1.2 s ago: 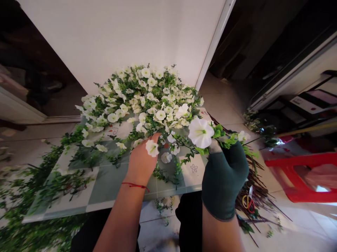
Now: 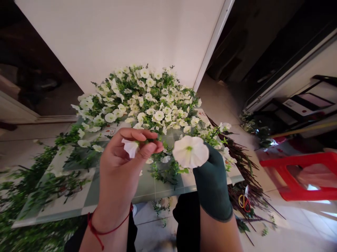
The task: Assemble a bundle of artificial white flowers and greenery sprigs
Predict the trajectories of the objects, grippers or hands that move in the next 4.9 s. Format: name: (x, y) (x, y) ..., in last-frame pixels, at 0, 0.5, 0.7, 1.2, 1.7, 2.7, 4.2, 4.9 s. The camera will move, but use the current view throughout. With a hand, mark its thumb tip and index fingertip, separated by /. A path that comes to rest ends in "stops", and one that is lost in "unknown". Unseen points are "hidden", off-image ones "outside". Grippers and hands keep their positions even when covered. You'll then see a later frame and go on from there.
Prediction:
branching stem of white flowers and greenery: (203, 146) (190, 153) (190, 153) (190, 153) (188, 153) (188, 158) stops
single white flower sprig: (135, 147) (133, 145) (132, 146) (133, 147) (139, 148) (141, 149) (143, 152) (147, 152)
left hand: (157, 144)/(145, 143) (164, 149)/(138, 149) (160, 145)/(140, 149) (166, 151)/(138, 152) (159, 149)/(146, 153) (164, 148)/(149, 153) (163, 148)/(152, 156) (166, 150)/(156, 152)
right hand: (181, 151)/(180, 149) (175, 156)/(177, 149) (177, 160)/(173, 153) (184, 158)/(175, 151) (185, 162)/(172, 150) (186, 166)/(178, 157) (186, 166)/(179, 157) (187, 169)/(176, 161)

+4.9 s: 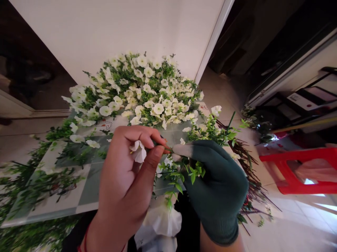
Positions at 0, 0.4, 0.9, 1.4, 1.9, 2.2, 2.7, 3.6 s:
branching stem of white flowers and greenery: (191, 157) (194, 158) (194, 160) (192, 161) (169, 151) (153, 142) (152, 152) (186, 125)
single white flower sprig: (142, 150) (137, 154) (139, 164) (142, 162) (79, 153) (20, 169) hidden hidden
left hand: (165, 147)/(154, 149) (166, 145)/(148, 154) (163, 153)/(154, 171) (168, 148)/(155, 165) (127, 135)/(94, 152) (105, 142)/(37, 164) unknown
right hand: (189, 167)/(177, 160) (191, 166)/(179, 161) (192, 167)/(178, 161) (191, 165)/(181, 167) (206, 169)/(213, 169) (190, 147)/(195, 154) (168, 154)/(172, 156) (191, 144)/(189, 141)

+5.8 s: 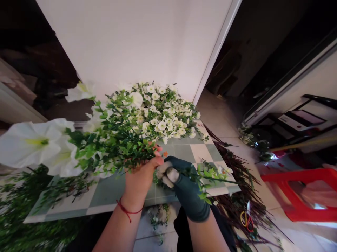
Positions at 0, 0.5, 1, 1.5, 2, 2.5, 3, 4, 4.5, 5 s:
branching stem of white flowers and greenery: (129, 143) (147, 134) (173, 136) (192, 138) (192, 141) (189, 143) (190, 145) (192, 148) stops
small green leaf sprig: hidden hidden hidden hidden (156, 148) (155, 158) (156, 157) (155, 152) stops
left hand: (160, 152)/(157, 159) (165, 153)/(166, 152) (159, 159)/(160, 151) (155, 147)/(160, 147) (156, 145)/(161, 145) (169, 153)/(170, 156) (169, 152)/(170, 155) (160, 153)/(161, 150) (161, 152)/(164, 151) (165, 153)/(165, 149)

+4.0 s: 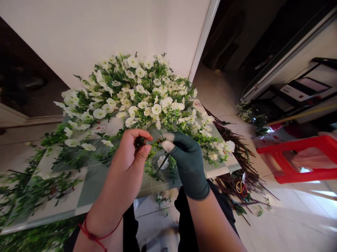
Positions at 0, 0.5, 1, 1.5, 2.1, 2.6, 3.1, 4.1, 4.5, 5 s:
branching stem of white flowers and greenery: (187, 132) (187, 132) (186, 132) (188, 132) (189, 133) (194, 134) (196, 135) (202, 139) (206, 137) (203, 137)
small green leaf sprig: (141, 142) (139, 144) (141, 144) (141, 144) (141, 145) (145, 148) (148, 148) stops
left hand: (147, 142)/(149, 138) (148, 142)/(151, 139) (152, 142)/(152, 137) (153, 141)/(151, 137) (154, 143)/(151, 136) (158, 145)/(152, 139) (160, 144)/(151, 142) (161, 145)/(147, 146) (160, 143)/(148, 137) (157, 142)/(150, 135)
right hand: (161, 144)/(163, 139) (160, 146)/(163, 141) (162, 145)/(162, 141) (162, 146)/(161, 141) (162, 146)/(161, 143) (164, 147)/(161, 145) (167, 146)/(164, 146) (171, 148)/(165, 150) (167, 144)/(160, 146) (164, 143)/(165, 139)

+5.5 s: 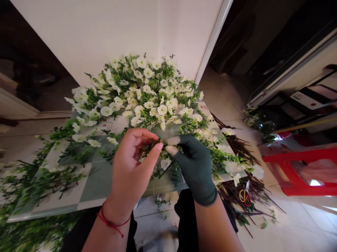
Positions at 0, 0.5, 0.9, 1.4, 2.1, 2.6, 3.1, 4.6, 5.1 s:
branching stem of white flowers and greenery: (203, 139) (201, 133) (198, 131) (196, 132) (200, 140) (205, 142) (208, 141) (208, 142) (205, 143)
white flower sprig with leaves: hidden hidden (130, 129) (96, 132) (145, 147) (166, 145) (186, 121) (188, 123) (213, 141)
left hand: (162, 142)/(155, 138) (112, 131)/(117, 128) (128, 130)/(126, 134) (83, 130)/(105, 132) (153, 145)/(156, 140) (176, 154)/(164, 142) (174, 146)/(174, 146) (172, 142)/(167, 149) (175, 143)/(170, 149)
right hand: (167, 146)/(169, 143) (182, 140)/(186, 137) (179, 141)/(181, 139) (172, 143)/(175, 136) (155, 154)/(156, 136) (174, 143)/(182, 134) (191, 139)/(198, 128) (184, 143)/(194, 127) (185, 142)/(190, 135)

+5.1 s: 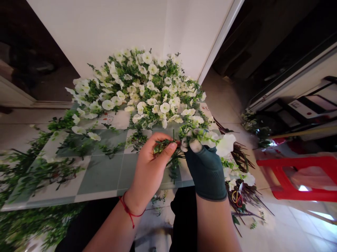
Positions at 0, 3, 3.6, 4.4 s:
branching stem of white flowers and greenery: (208, 143) (196, 139) (195, 141) (191, 142)
white flower sprig with leaves: (216, 142) (204, 167) (191, 168) (216, 159)
left hand: (177, 141)/(172, 147) (176, 144)/(173, 149) (169, 141)/(166, 149) (173, 143)/(170, 153)
right hand: (188, 141)/(193, 134) (188, 151)/(194, 145) (175, 152)/(180, 145) (180, 144)/(193, 143)

